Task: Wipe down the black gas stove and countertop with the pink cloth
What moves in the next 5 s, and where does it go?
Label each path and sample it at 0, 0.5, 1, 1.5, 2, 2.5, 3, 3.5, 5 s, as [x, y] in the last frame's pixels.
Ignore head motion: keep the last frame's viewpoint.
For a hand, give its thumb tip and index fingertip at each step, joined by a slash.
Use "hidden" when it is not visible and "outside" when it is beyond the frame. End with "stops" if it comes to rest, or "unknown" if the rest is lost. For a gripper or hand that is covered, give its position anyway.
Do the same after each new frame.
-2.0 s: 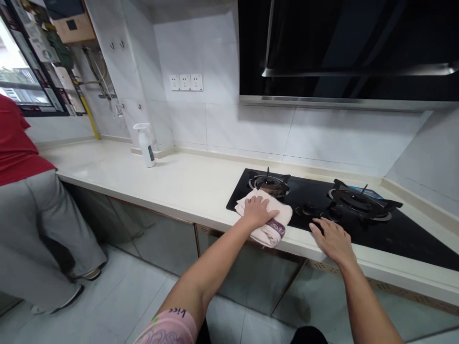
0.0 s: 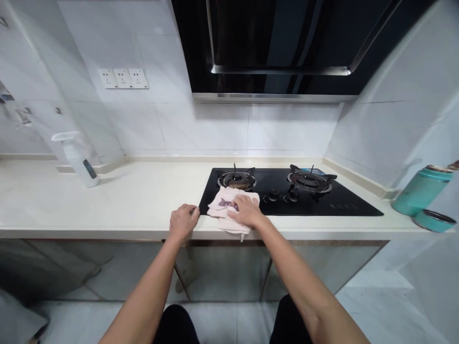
pink cloth with purple stripe: [233, 209] [289, 219] [344, 213] [255, 221] [221, 225] [313, 228] [315, 206] [292, 208] [336, 212]
right hand: [227, 212]/[232, 207] [291, 220]/[292, 218] [336, 212]/[339, 207] [245, 233]/[249, 220] [222, 244]/[216, 225] [321, 235]/[318, 225] [317, 202]/[326, 198] [273, 209]/[286, 199] [335, 216]/[334, 213]

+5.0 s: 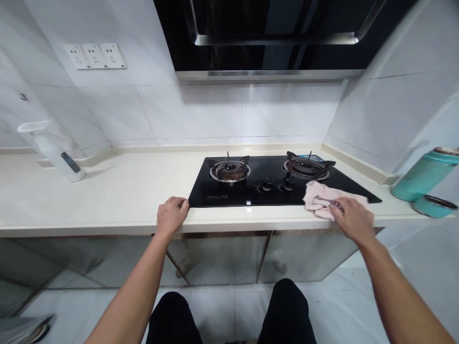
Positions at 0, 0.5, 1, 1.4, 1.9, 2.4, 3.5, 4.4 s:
pink cloth with purple stripe: [331, 201] [334, 205] [211, 213] [230, 219] [329, 214] [258, 211] [212, 209] [183, 200]
left hand: [185, 201]/[187, 202] [187, 201]/[188, 202] [185, 201]/[188, 203] [184, 202]/[187, 204] [187, 202]/[188, 203] [189, 202]/[190, 205] [198, 203]/[194, 194] [205, 194]/[202, 191]
right hand: [330, 205]/[330, 202] [323, 212]/[328, 206] [204, 235]/[203, 216] [243, 234]/[234, 219] [339, 225]/[331, 211] [260, 211]/[252, 204] [262, 221]/[258, 212] [264, 223]/[260, 214]

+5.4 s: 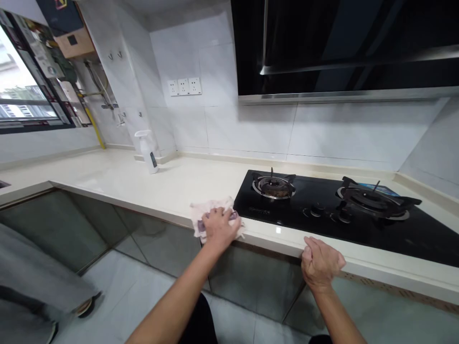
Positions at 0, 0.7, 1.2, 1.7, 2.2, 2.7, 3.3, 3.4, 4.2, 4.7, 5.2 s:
pink cloth with purple stripe: [215, 220] [277, 236] [268, 236] [194, 218] [158, 210] [151, 212] [198, 224] [214, 230] [188, 222] [194, 209] [202, 194]
left hand: [236, 216]/[230, 212] [304, 256]/[303, 241] [284, 260]/[288, 237] [207, 236]/[205, 218] [171, 216]/[167, 206] [165, 201]/[151, 201] [212, 216]/[188, 215] [227, 223]/[202, 222] [207, 216]/[197, 208] [217, 205]/[208, 196] [226, 191]/[215, 186]
right hand: [308, 245]/[306, 238] [314, 250]/[310, 241] [312, 255]/[308, 242] [312, 253]/[310, 241] [313, 253]/[310, 241] [309, 251]/[307, 240] [308, 250]/[307, 240] [308, 250]/[306, 241] [308, 250]/[307, 240] [309, 251]/[308, 241] [309, 246]/[306, 239]

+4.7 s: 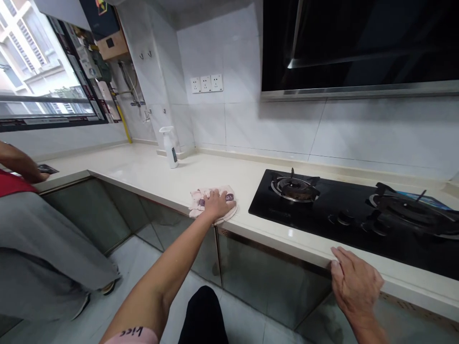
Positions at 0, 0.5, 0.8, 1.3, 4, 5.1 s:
pink cloth with purple stripe: [212, 204] [220, 189] [230, 194] [227, 202] [231, 212] [262, 223]
left hand: [235, 202]/[225, 192] [243, 188]/[232, 182] [254, 195]/[246, 189] [249, 205]/[244, 198] [255, 216]/[249, 207] [244, 201]/[246, 200]
right hand: [335, 260]/[334, 249] [336, 254]/[332, 246] [335, 255]/[331, 246] [332, 255]/[330, 244] [274, 342]/[276, 342] [252, 240]/[251, 219]

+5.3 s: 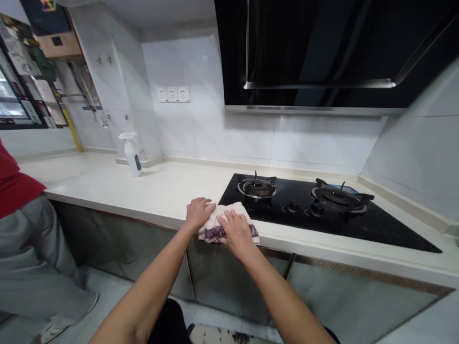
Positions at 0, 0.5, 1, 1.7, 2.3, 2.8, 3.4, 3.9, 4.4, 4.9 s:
pink cloth with purple stripe: [228, 224] [316, 241] [277, 235] [281, 238] [240, 222] [263, 211] [230, 211] [290, 216] [286, 220] [330, 228]
right hand: [220, 238]/[217, 218] [318, 256]/[317, 237] [270, 247]/[273, 227] [283, 248]/[280, 233] [235, 217]/[241, 213] [264, 201]/[269, 193] [213, 216]/[213, 209] [288, 216]/[283, 212] [284, 221]/[279, 217] [331, 226]/[326, 224]

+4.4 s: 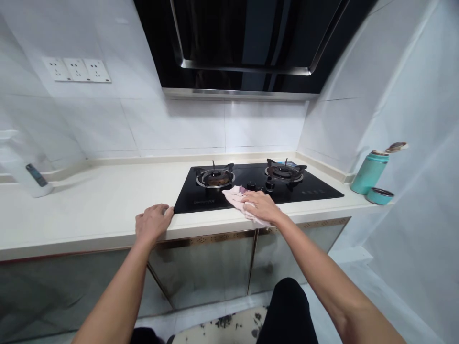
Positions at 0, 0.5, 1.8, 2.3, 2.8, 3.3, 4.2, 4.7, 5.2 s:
pink cloth with purple stripe: [246, 204] [281, 200] [207, 215] [186, 222] [196, 221] [246, 218] [135, 240] [228, 228] [192, 228]
left hand: [171, 207]/[169, 208] [171, 207]/[170, 208] [171, 207]/[170, 209] [164, 203]/[165, 205] [214, 219]/[206, 204] [263, 238]/[258, 207] [133, 229]/[131, 219] [244, 223]/[241, 217] [200, 232]/[197, 217]
right hand: [244, 205]/[240, 202] [281, 198]/[278, 198] [199, 224]/[205, 219] [168, 220]/[171, 209] [236, 208]/[236, 202] [254, 191]/[246, 198] [239, 207]/[241, 202] [243, 206]/[243, 202] [243, 208]/[244, 202]

